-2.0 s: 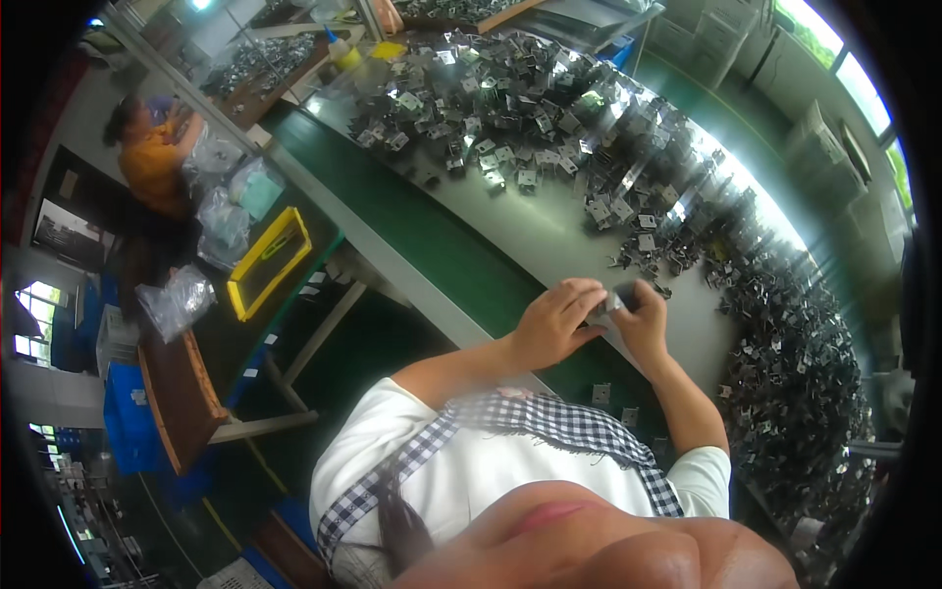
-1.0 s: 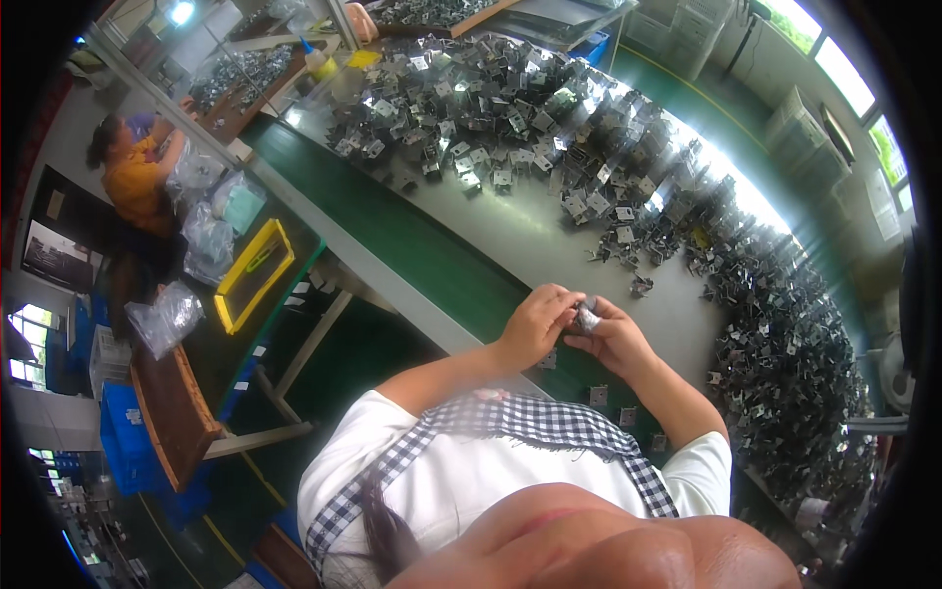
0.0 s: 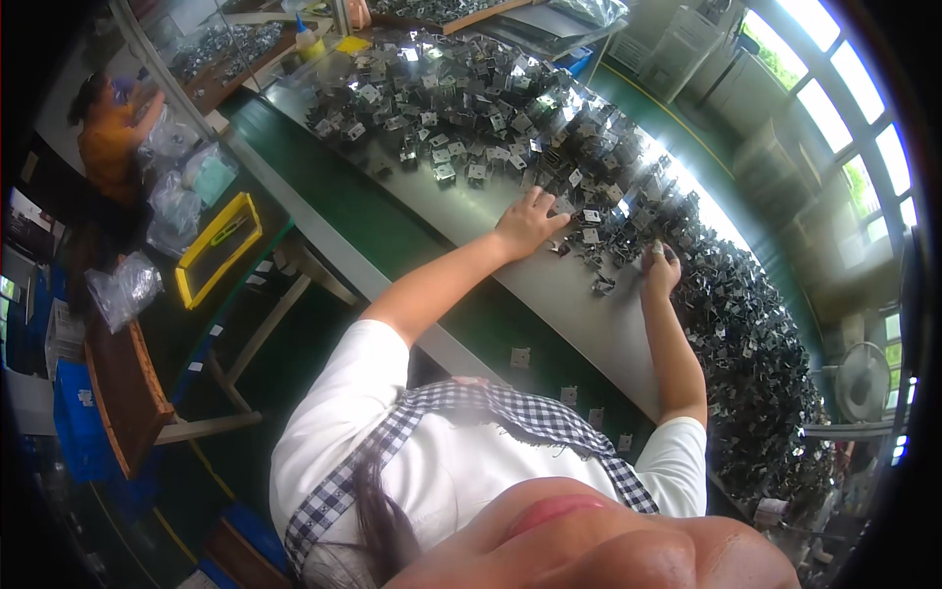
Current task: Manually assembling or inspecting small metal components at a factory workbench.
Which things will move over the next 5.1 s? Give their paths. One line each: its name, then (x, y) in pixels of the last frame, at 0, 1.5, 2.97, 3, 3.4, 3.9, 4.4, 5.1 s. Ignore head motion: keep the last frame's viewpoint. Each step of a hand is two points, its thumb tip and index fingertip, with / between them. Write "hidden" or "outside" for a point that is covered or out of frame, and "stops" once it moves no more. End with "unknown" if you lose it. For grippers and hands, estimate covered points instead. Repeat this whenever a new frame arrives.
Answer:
square metal bracket: (559, 208) (507, 290) (520, 315) (520, 316) (500, 298) (516, 305) (520, 298) (510, 317)
small metal spring clip: (656, 249) (533, 308) (538, 311) (538, 314) (541, 310) (524, 306) (528, 297) (539, 312)
left hand: (550, 237)/(569, 218) (507, 300)/(509, 278) (529, 333)/(532, 303) (531, 332)/(535, 309) (514, 306)/(517, 284) (517, 317)/(522, 290) (521, 310)/(522, 281) (528, 335)/(529, 292)
right hand: (655, 243)/(657, 242) (538, 312)/(544, 290) (540, 322)/(549, 280) (538, 324)/(547, 282) (543, 313)/(559, 281) (526, 304)/(525, 294) (535, 298)/(534, 285) (546, 326)/(569, 289)

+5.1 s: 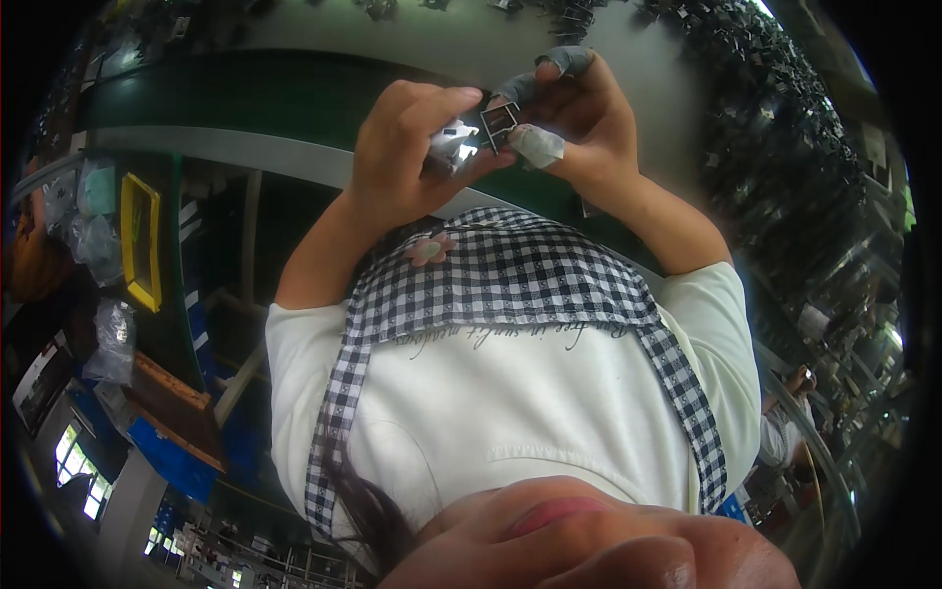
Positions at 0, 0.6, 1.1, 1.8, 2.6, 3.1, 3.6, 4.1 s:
square metal bracket: (455, 144) (482, 175) (465, 84) (470, 110) (460, 99) (464, 103) (464, 100) (543, 160)
small metal spring clip: (500, 124) (515, 168) (508, 96) (482, 102) hidden hidden hidden hidden
left hand: (497, 157)/(470, 100) (495, 191)/(503, 164) (463, 101)/(456, 66) (469, 118)/(471, 86) (457, 105)/(457, 81) (470, 121)/(479, 81) (486, 127)/(468, 75) (470, 105)/(441, 102)
right hand: (520, 145)/(543, 73) (523, 195)/(546, 106) (517, 103)/(529, 59) (487, 113)/(508, 71) (486, 80)/(494, 41) (479, 100)/(467, 70) (473, 104)/(450, 100) (533, 57)/(517, 42)

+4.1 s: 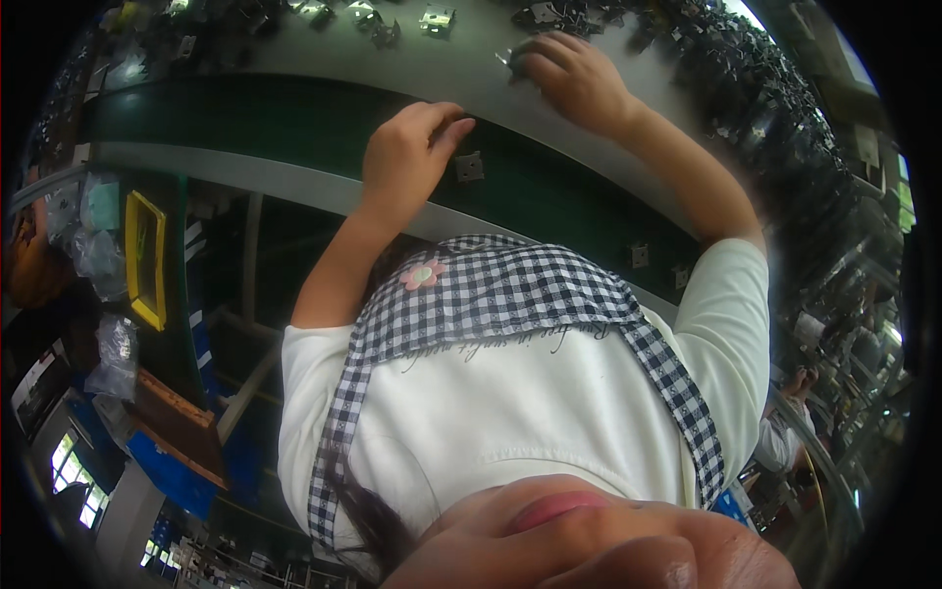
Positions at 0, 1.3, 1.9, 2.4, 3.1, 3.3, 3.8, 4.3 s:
small metal spring clip: (509, 60) (489, 156) (544, 158) (501, 133) hidden hidden hidden hidden
square metal bracket: hidden (378, 69) (456, 95) (501, 140) (512, 139) (501, 145) (496, 157) (491, 172)
left hand: (473, 133)/(444, 130) (405, 58)/(381, 45) (467, 110)/(442, 86) (489, 147)/(497, 113) (524, 167)/(510, 98) (500, 171)/(482, 116) (535, 123)/(530, 86) (482, 134)/(484, 100)
right hand: (534, 85)/(519, 71) (499, 158)/(486, 146) (561, 164)/(551, 144) (503, 133)/(497, 114) (503, 138)/(478, 130) (505, 147)/(491, 136) (528, 98)/(529, 83) (499, 119)/(493, 114)

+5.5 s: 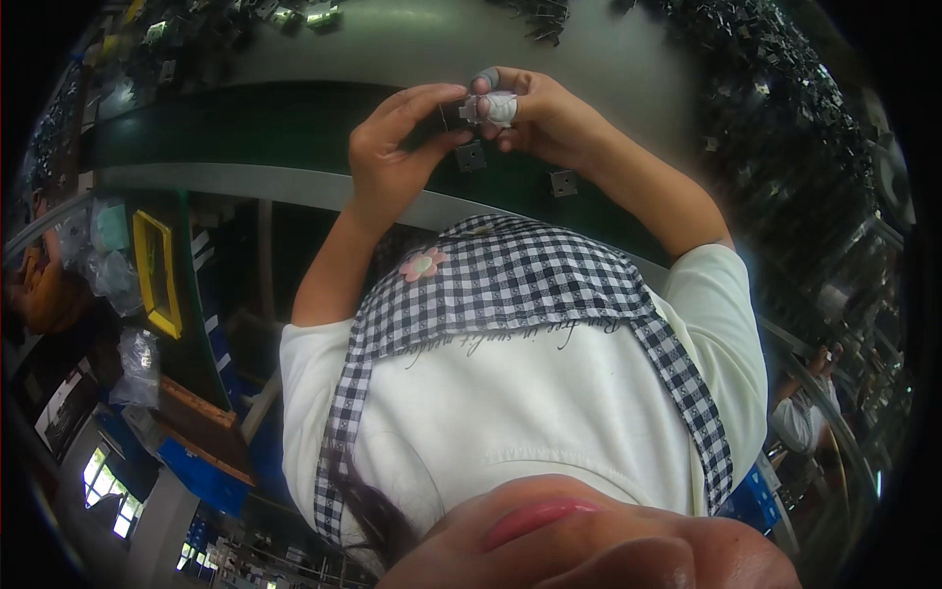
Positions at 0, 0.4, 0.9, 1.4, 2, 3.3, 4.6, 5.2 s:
square metal bracket: (456, 113) (454, 116) (462, 114) (512, 168) stops
small metal spring clip: hidden hidden hidden (511, 91) (463, 103) hidden hidden hidden
square metal bracket: hidden hidden hidden hidden hidden (391, 45) (471, 127) (513, 168)
left hand: (461, 131)/(459, 91) (451, 121)/(453, 87) (494, 145)/(467, 86) (473, 122)/(460, 97) (461, 117)/(463, 79) (414, 38)/(394, 36) (483, 149)/(480, 101) (447, 144)/(417, 117)
right hand: (478, 106)/(476, 95) (472, 101)/(471, 72) (469, 117)/(452, 114) (532, 73)/(518, 59) (478, 116)/(466, 86) outside (479, 122)/(457, 124) (593, 63)/(590, 43)

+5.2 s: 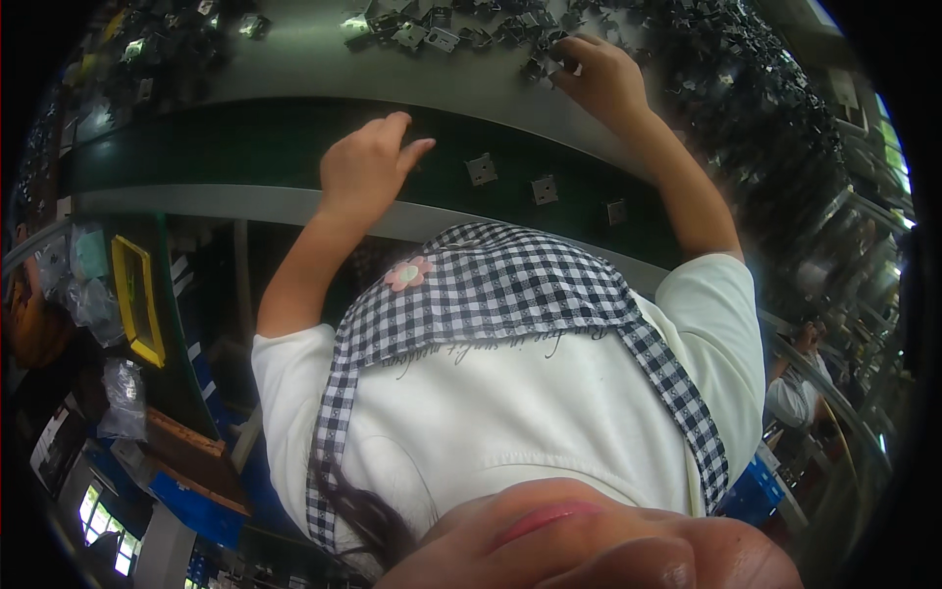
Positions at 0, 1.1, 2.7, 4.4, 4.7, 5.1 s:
square metal bracket: (358, 29) (339, 36) (422, 149) hidden hidden hidden
left hand: (420, 156)/(389, 131) (340, 28)/(318, 34) (439, 159)/(401, 114) (420, 123)/(435, 115) (396, 130)/(415, 118) (460, 158)/(457, 120)
right hand: (560, 67)/(556, 48) (447, 145)/(441, 114) (447, 132)/(436, 121) (459, 167)/(435, 162) (438, 162)/(415, 151) (449, 148)/(448, 136)

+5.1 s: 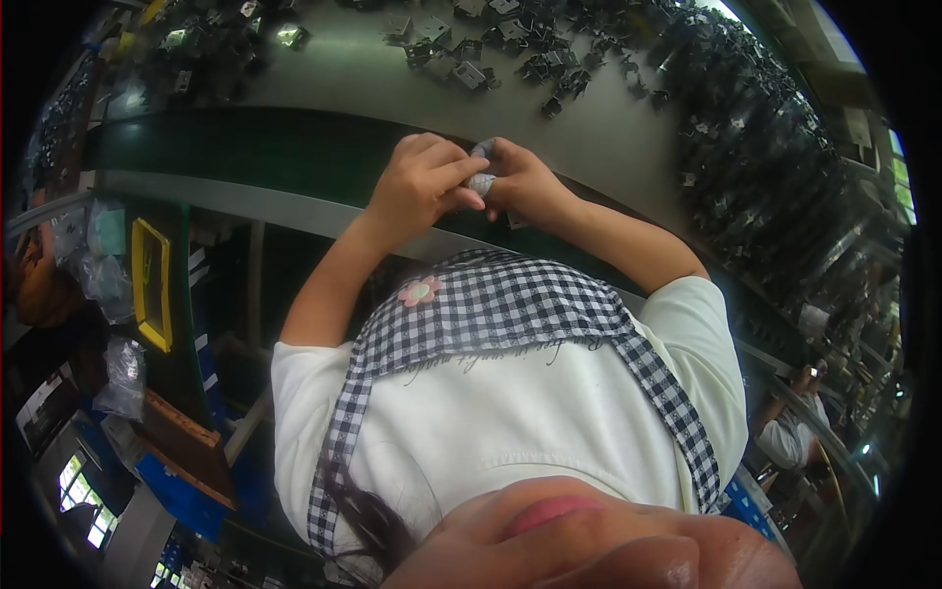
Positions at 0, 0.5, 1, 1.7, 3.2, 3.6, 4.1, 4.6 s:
square metal bracket: hidden (426, 123) (451, 160) (470, 153) (517, 218) stops
small metal spring clip: hidden (493, 198) (464, 157) hidden hidden hidden hidden hidden
small metal spring clip: hidden hidden hidden hidden (452, 149) (471, 155) hidden hidden
square metal bracket: hidden hidden hidden hidden hidden hidden (392, 90) (481, 171)
small metal spring clip: hidden hidden hidden hidden hidden hidden (520, 152) (507, 168)
left hand: (478, 189)/(479, 153) (435, 137)/(423, 116) (447, 175)/(445, 144) (482, 172)/(468, 126) (452, 165)/(426, 116) (462, 178)/(466, 149) (419, 92)/(399, 76) (502, 184)/(495, 155)
right hand: (470, 179)/(469, 167) (496, 184)/(488, 167) (463, 154)/(461, 137) (467, 152)/(452, 152) (462, 152)/(452, 144) (476, 169)/(469, 157) (539, 153)/(518, 138) (521, 171)/(503, 158)

